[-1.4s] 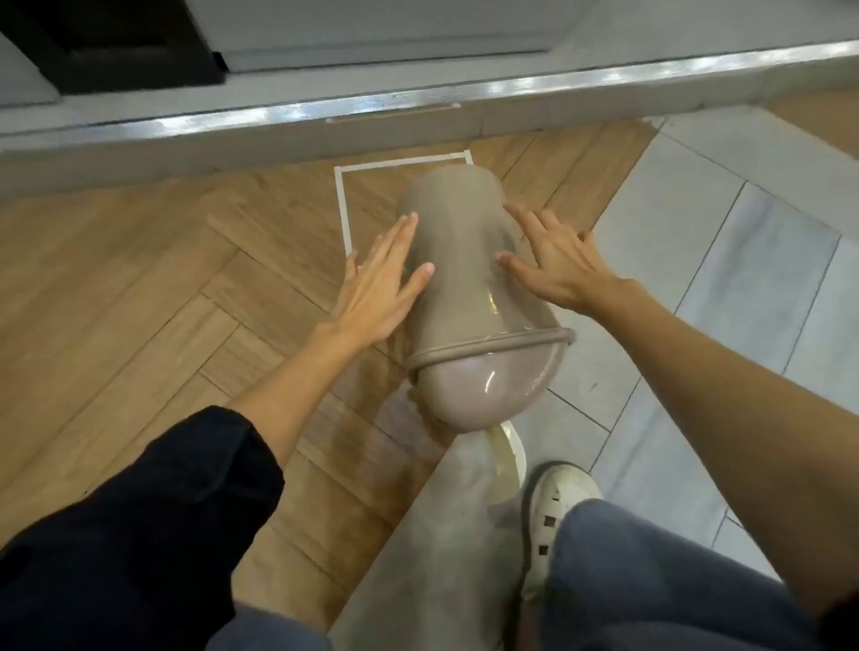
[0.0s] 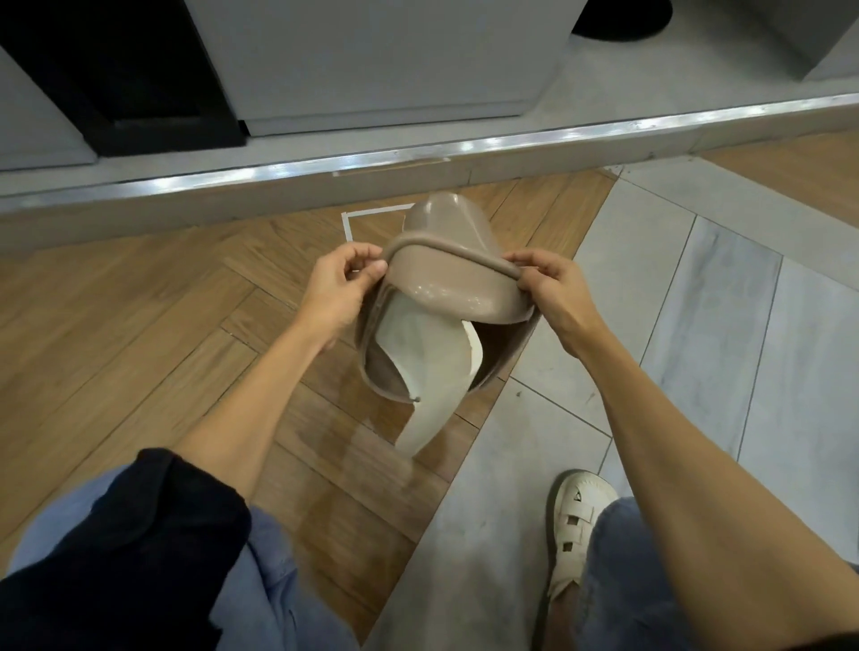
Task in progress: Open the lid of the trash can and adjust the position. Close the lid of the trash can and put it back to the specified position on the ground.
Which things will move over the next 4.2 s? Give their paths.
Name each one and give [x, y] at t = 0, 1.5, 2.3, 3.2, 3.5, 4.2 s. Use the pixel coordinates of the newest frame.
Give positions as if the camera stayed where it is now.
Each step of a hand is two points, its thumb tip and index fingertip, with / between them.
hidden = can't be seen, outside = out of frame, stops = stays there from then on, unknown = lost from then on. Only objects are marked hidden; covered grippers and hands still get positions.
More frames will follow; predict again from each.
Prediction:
beige trash can with white swing lid: [447, 302] [445, 262] [436, 263] [429, 219] [426, 196] [420, 166]
left hand: [381, 265]/[389, 257] [405, 180]/[407, 204] [375, 154]/[371, 164] [393, 205]/[340, 193] [388, 176]/[342, 165] [382, 132]/[336, 131]
right hand: [522, 277]/[497, 262] [535, 255]/[515, 260] [522, 176]/[502, 180] [496, 158]/[489, 168] [487, 118]/[477, 135] [473, 79]/[464, 100]

